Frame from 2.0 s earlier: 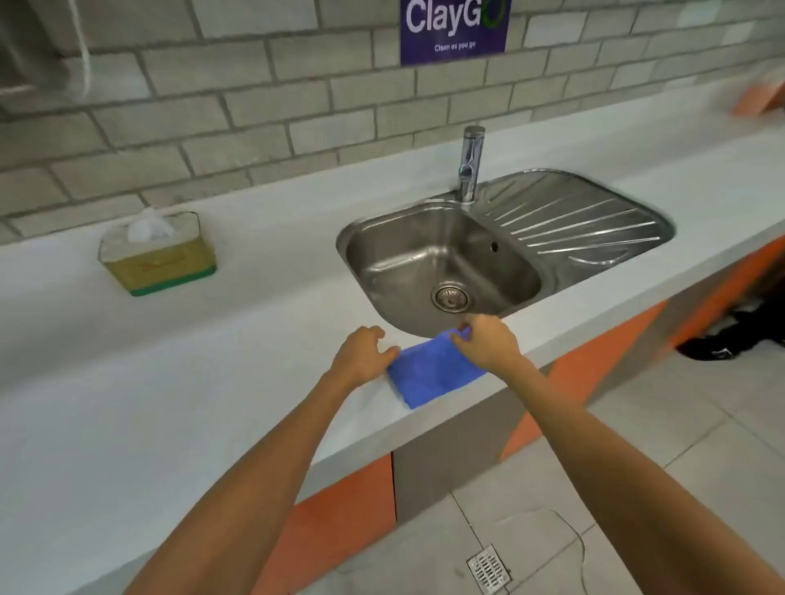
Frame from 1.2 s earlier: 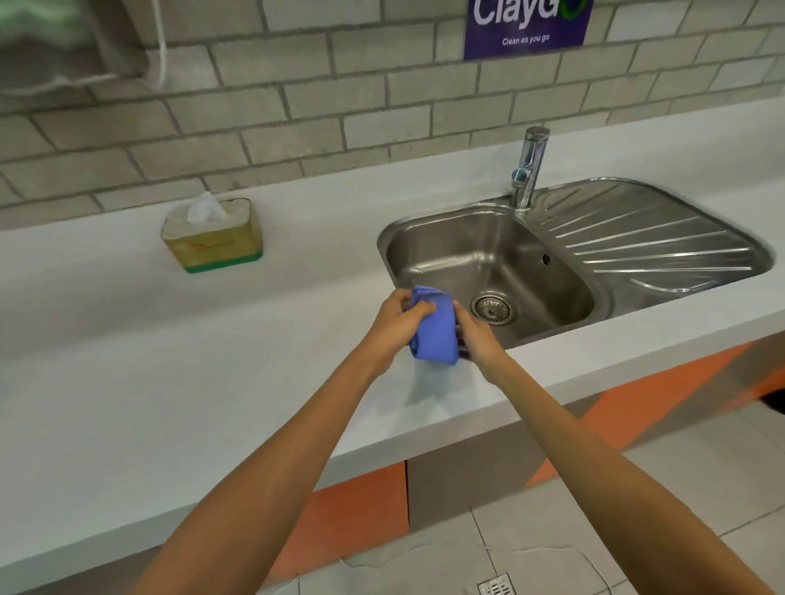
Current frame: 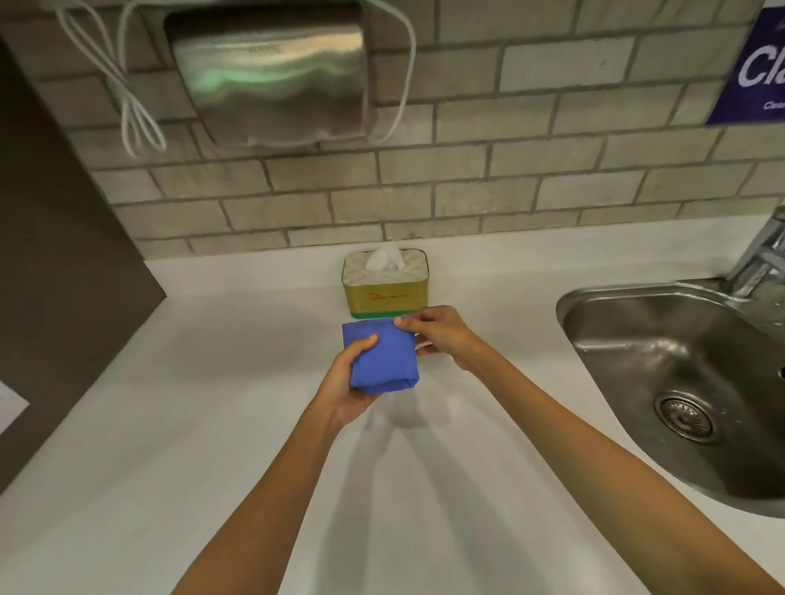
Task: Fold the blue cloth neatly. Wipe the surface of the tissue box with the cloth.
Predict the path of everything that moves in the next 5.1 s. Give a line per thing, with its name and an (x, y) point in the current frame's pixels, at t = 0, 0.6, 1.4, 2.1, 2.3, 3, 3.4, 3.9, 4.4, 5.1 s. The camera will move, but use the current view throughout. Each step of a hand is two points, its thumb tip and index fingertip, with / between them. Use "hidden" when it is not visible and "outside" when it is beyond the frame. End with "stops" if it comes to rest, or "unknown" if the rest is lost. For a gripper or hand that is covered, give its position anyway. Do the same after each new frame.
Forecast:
blue cloth: (381, 356) (316, 315) (336, 295) (316, 344) (317, 341) (335, 318) (326, 322) (338, 336) (348, 323) (364, 340)
yellow and green tissue box: (385, 282) (385, 282) (388, 290) (382, 352) (383, 352) (387, 343) (387, 346) (383, 345) (382, 335) (378, 334)
left hand: (377, 338)/(389, 337) (314, 299)/(315, 300) (351, 284)/(344, 289) (328, 312)/(320, 334) (328, 309)/(320, 330) (345, 308)/(327, 307) (338, 319)/(314, 305) (356, 338)/(342, 319) (372, 322)/(359, 308) (384, 347)/(371, 326)
right hand: (393, 319)/(397, 325) (430, 269)/(433, 279) (422, 289)/(427, 286) (420, 326)/(435, 328) (418, 326)/(436, 318) (404, 311)/(408, 323) (409, 314)/(418, 312) (408, 315)/(412, 318) (408, 307)/(416, 317) (405, 309)/(407, 323)

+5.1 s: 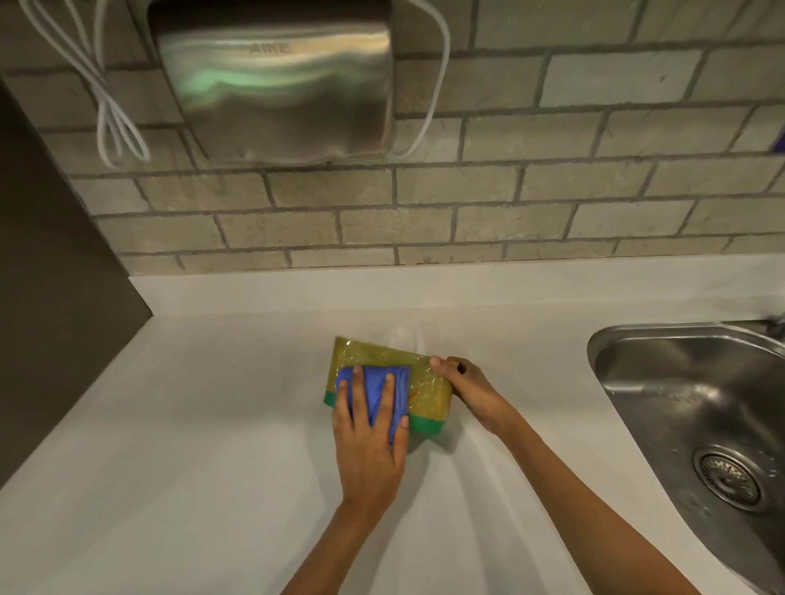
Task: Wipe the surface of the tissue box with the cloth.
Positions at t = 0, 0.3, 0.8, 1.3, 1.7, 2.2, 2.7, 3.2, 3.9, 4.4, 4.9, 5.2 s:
blue cloth: (374, 395) (386, 389) (401, 369) (338, 356) (368, 375) (340, 388) (341, 385) (336, 371) (350, 391) (360, 393) (381, 369) (371, 355)
yellow and green tissue box: (390, 384) (388, 381) (391, 370) (394, 378) (390, 363) (385, 359) (393, 360) (410, 368) (415, 387) (420, 387) (417, 374) (414, 375)
left hand: (398, 406)/(383, 375) (418, 394)/(401, 368) (436, 380)/(416, 355) (363, 357)/(336, 336) (386, 379)/(357, 355) (365, 373)/(328, 379) (364, 373)/(334, 376) (348, 361)/(341, 356) (356, 353)/(348, 363) (361, 344)/(353, 371) (412, 373)/(406, 352) (396, 355)/(384, 326)
right hand: (423, 359)/(425, 372) (428, 357)/(438, 377) (432, 352)/(446, 382) (426, 358)/(438, 356) (411, 342)/(433, 332) (385, 394)/(416, 363) (390, 414)/(404, 384) (470, 360)/(483, 345) (463, 369)/(473, 366) (464, 352)/(456, 372) (452, 347)/(434, 359) (453, 352)/(447, 360)

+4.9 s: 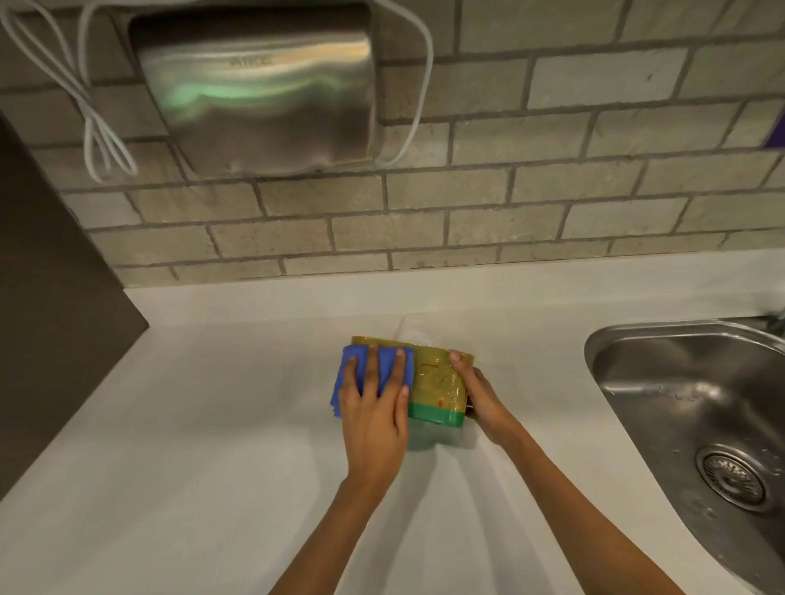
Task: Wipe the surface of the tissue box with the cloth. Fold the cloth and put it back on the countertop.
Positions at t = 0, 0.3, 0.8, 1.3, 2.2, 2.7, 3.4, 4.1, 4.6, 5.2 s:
blue cloth: (373, 377) (363, 363) (385, 361) (407, 390) (387, 377) (409, 396) (365, 418) (353, 402) (319, 387) (380, 385)
yellow and green tissue box: (411, 380) (409, 382) (410, 383) (409, 380) (408, 378) (408, 366) (404, 374) (407, 364) (417, 369) (417, 369)
left hand: (404, 381)/(398, 359) (389, 363)/(376, 333) (414, 360)/(406, 338) (436, 386)/(430, 372) (410, 384)/(400, 361) (433, 399)/(410, 363) (385, 385)/(352, 399) (361, 384)/(350, 388) (292, 364)/(302, 362) (354, 339)/(397, 360)
right hand: (445, 353)/(428, 365) (446, 358)/(442, 365) (449, 356)/(438, 366) (453, 358)/(436, 368) (449, 357)/(445, 369) (439, 352)/(446, 366) (407, 382)/(440, 381) (391, 410)/(397, 405) (376, 402)/(387, 384) (396, 392)/(377, 361)

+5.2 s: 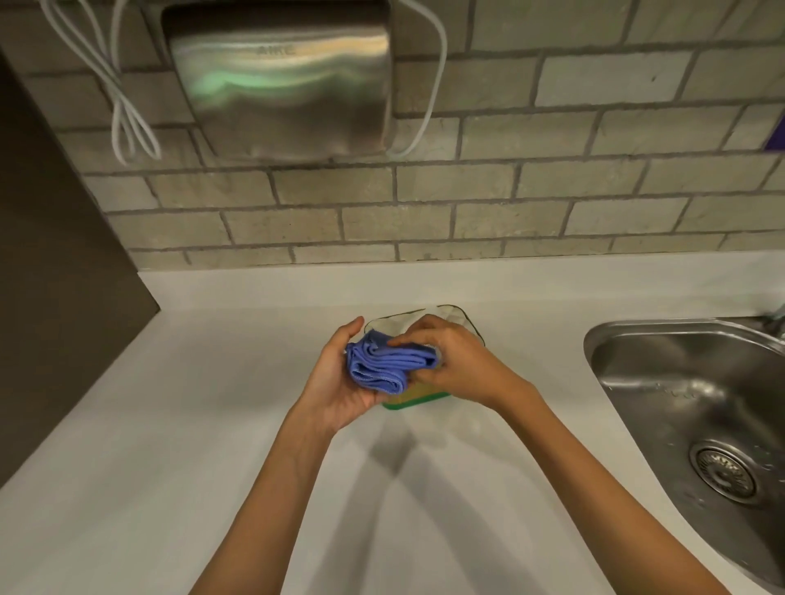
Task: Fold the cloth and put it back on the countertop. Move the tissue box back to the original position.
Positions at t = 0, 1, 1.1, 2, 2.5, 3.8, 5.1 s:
blue cloth: (388, 362) (517, 434) (545, 450) outside outside outside hidden
yellow and green tissue box: (422, 355) (422, 355) (422, 355) (422, 355) (422, 355) (423, 355) (397, 306)
left hand: (364, 319)/(404, 340) (465, 441)/(467, 420) (480, 448)/(484, 436) outside outside/(704, 556) (366, 347)/(379, 354) (348, 289)/(353, 298)
right hand: (403, 370)/(385, 340) (559, 386)/(555, 394) (600, 402)/(591, 413) outside outside (473, 348)/(480, 339) (429, 313)/(443, 301)

